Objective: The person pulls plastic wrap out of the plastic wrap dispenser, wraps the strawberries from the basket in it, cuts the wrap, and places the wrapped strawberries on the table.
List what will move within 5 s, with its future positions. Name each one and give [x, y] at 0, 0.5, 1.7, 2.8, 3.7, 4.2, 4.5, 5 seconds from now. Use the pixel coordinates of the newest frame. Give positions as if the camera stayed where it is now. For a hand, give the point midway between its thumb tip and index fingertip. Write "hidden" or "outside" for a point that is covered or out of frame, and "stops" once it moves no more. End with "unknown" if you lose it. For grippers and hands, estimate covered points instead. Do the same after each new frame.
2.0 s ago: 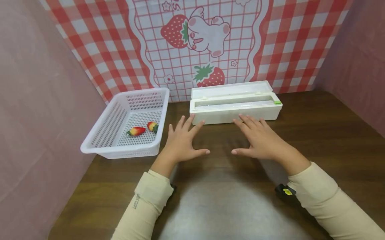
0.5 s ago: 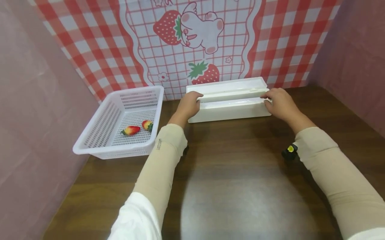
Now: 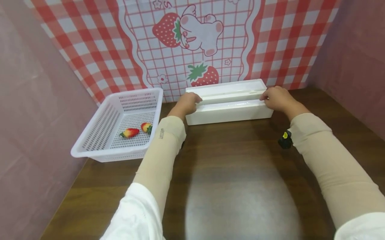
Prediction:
clear plastic wrap sheet: [232, 103] [231, 102] [229, 99] [228, 96] [229, 93] [230, 91] [230, 89] [231, 88]
left hand: [201, 104] [201, 104] [197, 100] [198, 95] [197, 88] [198, 84] [197, 81] [197, 77]
right hand: [265, 101] [264, 101] [265, 94] [265, 88] [269, 81] [272, 76] [272, 74] [276, 68]

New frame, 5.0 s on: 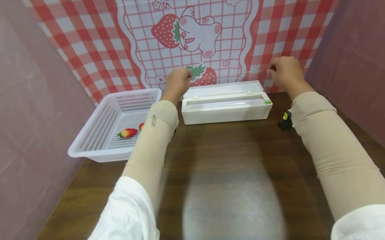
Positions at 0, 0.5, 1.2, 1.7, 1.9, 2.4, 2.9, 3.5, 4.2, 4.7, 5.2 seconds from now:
clear plastic wrap sheet: [229, 89] [229, 86] [230, 83] [229, 80] [229, 79] [230, 76] [230, 72] [231, 69] [231, 64] [232, 61] [233, 61]
left hand: [195, 78] [194, 73] [194, 65] [193, 59] [192, 57] [191, 51] [190, 46] [189, 39] [187, 30] [185, 25] [183, 24]
right hand: [273, 70] [274, 65] [277, 57] [279, 49] [280, 47] [283, 41] [284, 34] [287, 26] [292, 15] [294, 9] [300, 9]

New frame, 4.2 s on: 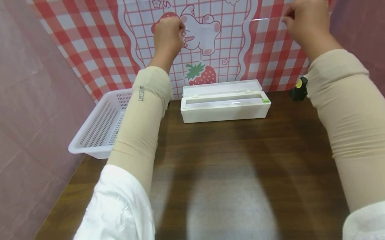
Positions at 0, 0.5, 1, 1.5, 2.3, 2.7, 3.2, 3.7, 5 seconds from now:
clear plastic wrap sheet: [230, 63] [231, 59] [232, 59] [234, 80] [233, 134] [231, 142] [229, 144] [227, 144] [227, 142]
left hand: [186, 28] [185, 23] [183, 22] [182, 65] [191, 159] [195, 176] [193, 182] [195, 179] [147, 114]
right hand: [290, 14] [292, 8] [298, 8] [316, 51] [299, 161] [290, 175] [288, 182] [271, 162] [254, 151]

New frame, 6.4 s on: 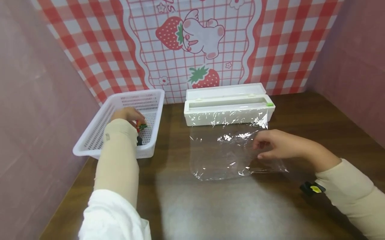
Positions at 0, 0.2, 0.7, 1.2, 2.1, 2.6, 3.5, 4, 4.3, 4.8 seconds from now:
red and yellow strawberry: [141, 125] [139, 118] [147, 114] [169, 118] [221, 144] [237, 155] stops
left hand: [149, 122] [148, 117] [156, 114] [177, 119] [227, 145] [242, 154] [240, 154] [208, 177] [201, 181] [203, 178]
right hand: [259, 153] [259, 154] [262, 154] [264, 154] [267, 156] [266, 160] [273, 171] [283, 174] stops

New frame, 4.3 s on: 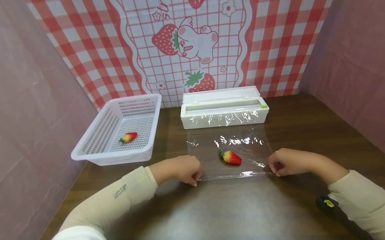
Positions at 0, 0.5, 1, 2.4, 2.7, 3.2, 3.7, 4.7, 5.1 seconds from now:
red and yellow strawberry: [231, 158] [231, 158] [231, 158] [231, 158] [231, 158] [230, 158] [230, 155] [228, 144] [228, 143]
clear plastic wrap sheet: [229, 147] [228, 148] [228, 144] [228, 142] [228, 143] [231, 141] [229, 139] [226, 135] [227, 133]
left hand: [198, 182] [200, 179] [198, 169] [198, 158] [200, 155] [226, 158] [228, 153] [223, 139] [226, 143]
right hand: [279, 174] [279, 172] [279, 165] [271, 157] [270, 154] [241, 159] [240, 153] [236, 139] [237, 143]

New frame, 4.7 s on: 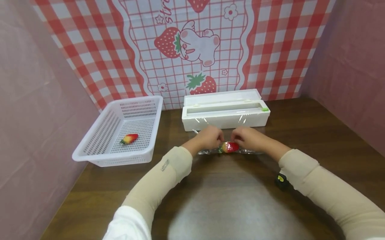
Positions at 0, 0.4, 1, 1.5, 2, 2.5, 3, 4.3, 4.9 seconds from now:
red and yellow strawberry: [229, 147] [229, 146] [230, 137] [229, 134] [229, 133] [231, 133] [223, 130] stops
clear plastic wrap sheet: [228, 139] [230, 137] [230, 129] [229, 129] [230, 130] [237, 132] [227, 130] stops
left hand: [224, 142] [227, 146] [228, 138] [227, 131] [228, 130] [232, 127] [255, 114] [269, 111] [265, 111]
right hand: [237, 142] [238, 146] [236, 136] [236, 132] [238, 132] [263, 109] [266, 110] stops

